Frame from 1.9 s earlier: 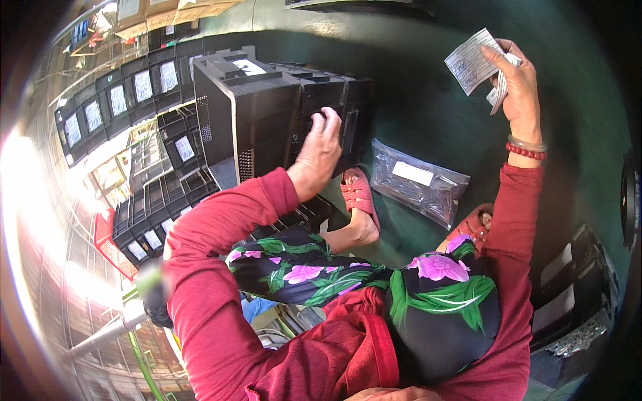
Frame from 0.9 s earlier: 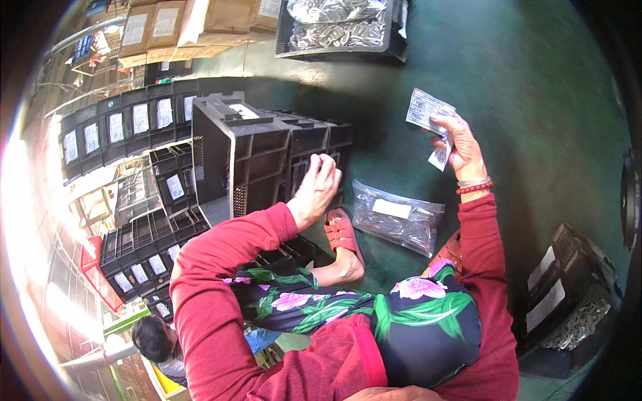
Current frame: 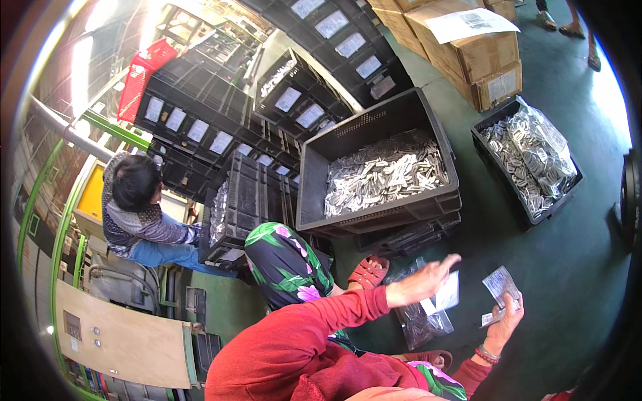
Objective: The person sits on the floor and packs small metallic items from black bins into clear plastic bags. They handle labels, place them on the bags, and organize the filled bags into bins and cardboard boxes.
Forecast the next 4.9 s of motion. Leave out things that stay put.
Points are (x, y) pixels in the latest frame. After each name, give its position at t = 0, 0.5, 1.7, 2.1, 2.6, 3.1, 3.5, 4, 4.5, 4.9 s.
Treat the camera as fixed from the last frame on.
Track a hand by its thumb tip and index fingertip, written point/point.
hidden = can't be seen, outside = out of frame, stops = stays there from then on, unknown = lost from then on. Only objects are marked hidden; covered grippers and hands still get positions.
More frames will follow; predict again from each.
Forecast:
stack of printed paper labels: (501, 287) (505, 294) (496, 291) (495, 303) (475, 297) (481, 272) (494, 292) (493, 296) (491, 301) (490, 303)
single white paper label: (442, 293) (471, 267) (491, 292) (492, 299) (476, 294) (483, 269) hidden hidden hidden hidden
left hand: (449, 274)/(459, 255) (469, 255)/(475, 245) (485, 271)/(482, 275) (483, 287)/(483, 286) (460, 302)/(463, 302) (466, 272)/(467, 270) (476, 285)/(474, 282) (479, 287)/(475, 285) (478, 292)/(475, 288) (478, 293)/(475, 292)
right hand: (508, 292)/(511, 287) (514, 302)/(515, 299) (503, 310)/(500, 298) (517, 323)/(517, 297) (514, 317)/(507, 300) (497, 311)/(505, 299) (513, 299)/(514, 291) (513, 306)/(510, 295) (504, 309)/(502, 302) (503, 313)/(501, 304)

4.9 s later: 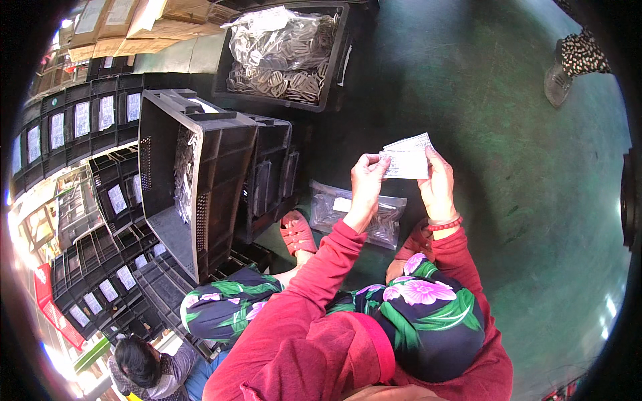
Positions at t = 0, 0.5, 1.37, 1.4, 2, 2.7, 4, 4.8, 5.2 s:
stack of printed paper labels: (408, 154) (423, 143) (367, 121) (361, 113) (179, 143) (125, 208) (127, 321) (141, 349) (165, 368)
left hand: (387, 159)/(384, 159) (380, 152)/(378, 152) (369, 146)/(366, 147) (366, 144)/(364, 145) (140, 257)/(131, 239) (132, 268)/(139, 261) (146, 348)/(123, 332) (145, 363)/(144, 358) (176, 373)/(175, 370)
right hand: (431, 149)/(420, 144) (442, 139)/(433, 137) (368, 112)/(371, 93) (362, 104)/(364, 83) (170, 132)/(166, 76) (127, 164)/(131, 154) (114, 302)/(106, 281) (122, 346)/(123, 321) (173, 237)/(160, 235)

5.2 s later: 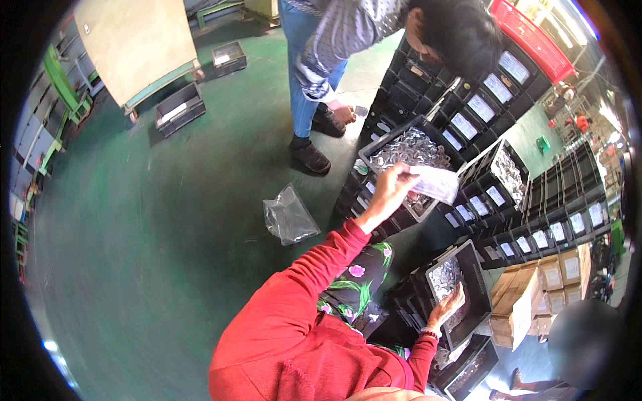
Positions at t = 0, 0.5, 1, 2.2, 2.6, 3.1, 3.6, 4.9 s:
stack of printed paper labels: (433, 182) (434, 132) hidden outside (418, 16) (398, 4) (427, 59) (421, 32)
left hand: (418, 179)/(418, 178) (415, 107)/(423, 90) (393, 30)/(395, 28) outside (382, 30)/(392, 18) (385, 23)/(386, 24) (418, 73)/(424, 69) (411, 44)/(417, 41)
right hand: (452, 293)/(460, 284) (460, 323)/(470, 315) (459, 301)/(475, 304) (459, 306)/(458, 307) (464, 308)/(460, 310) (472, 305)/(465, 308) (468, 308)/(466, 310) (463, 308)/(461, 309)

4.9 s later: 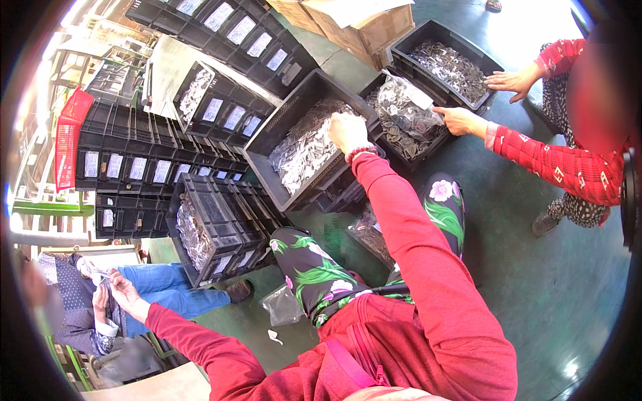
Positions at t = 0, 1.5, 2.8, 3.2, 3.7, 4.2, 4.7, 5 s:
stack of printed paper labels: (101, 274) (100, 277) (97, 293) (101, 276) (116, 279) (339, 250) (348, 239) (349, 239)
labeled clear bag of metal parts: (369, 233) (369, 233) (369, 233) (369, 233) (386, 234) (381, 231) stops
left hand: (111, 279)/(108, 271) (111, 282)/(108, 276) (108, 299)/(105, 292) (116, 284)/(110, 271) (130, 285)/(125, 273) (335, 238)/(336, 230) (346, 227)/(348, 226) (347, 228)/(355, 220)
right hand: (333, 126)/(336, 126) (333, 127)/(338, 120) (339, 120)/(344, 113) (336, 116)/(335, 107) (401, 237)/(407, 221) (390, 228)/(392, 228) (397, 223)/(399, 220) (391, 230)/(393, 225)

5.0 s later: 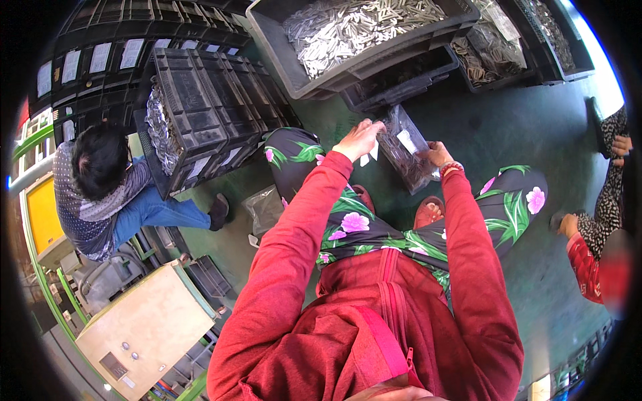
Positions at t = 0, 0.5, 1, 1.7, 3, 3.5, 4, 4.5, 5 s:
stack of printed paper labels: (369, 151) (380, 169) (374, 199) outside (121, 98) (129, 116) (100, 142) (171, 212) (55, 171)
labeled clear bag of metal parts: (406, 148) (415, 159) (402, 174) outside (355, 8) stops
left hand: (370, 137)/(381, 129) (389, 147)/(388, 143) (390, 176)/(372, 170) outside (109, 124)/(106, 117) (126, 131)/(110, 119) (103, 165)/(104, 145) (163, 217)/(160, 206) (54, 192)/(55, 183)
right hand: (417, 152)/(419, 147) (432, 153)/(417, 161) (406, 184)/(394, 189) outside (130, 56)/(137, 52) (125, 93)/(127, 88) (95, 134)/(99, 130) (192, 207)/(175, 204) (302, 43)/(288, 11)

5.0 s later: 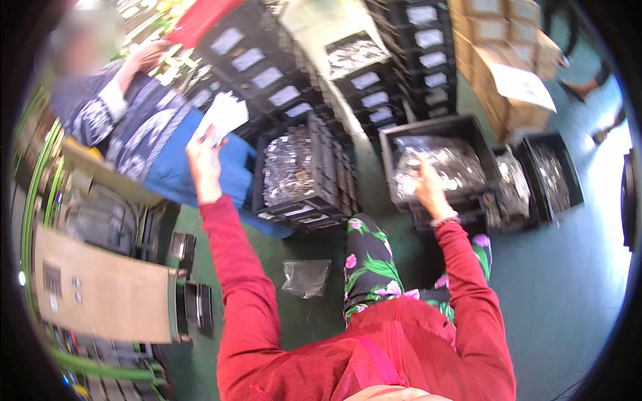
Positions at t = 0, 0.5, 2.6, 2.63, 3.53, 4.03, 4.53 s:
stack of printed paper labels: (224, 116) (199, 99) (177, 110) (180, 103) (172, 114) (162, 60) hidden
left hand: (211, 126)/(212, 121) (198, 104)/(197, 99) (177, 127)/(176, 120) (176, 125)/(177, 118) (173, 122)/(175, 112) (251, 135)/(263, 123) (460, 189)/(456, 178)
right hand: (413, 175)/(415, 154) (435, 170)/(437, 155) (416, 176)/(421, 164) (418, 176)/(422, 165) (426, 174)/(429, 163) (429, 173)/(436, 161) (518, 212)/(522, 209)

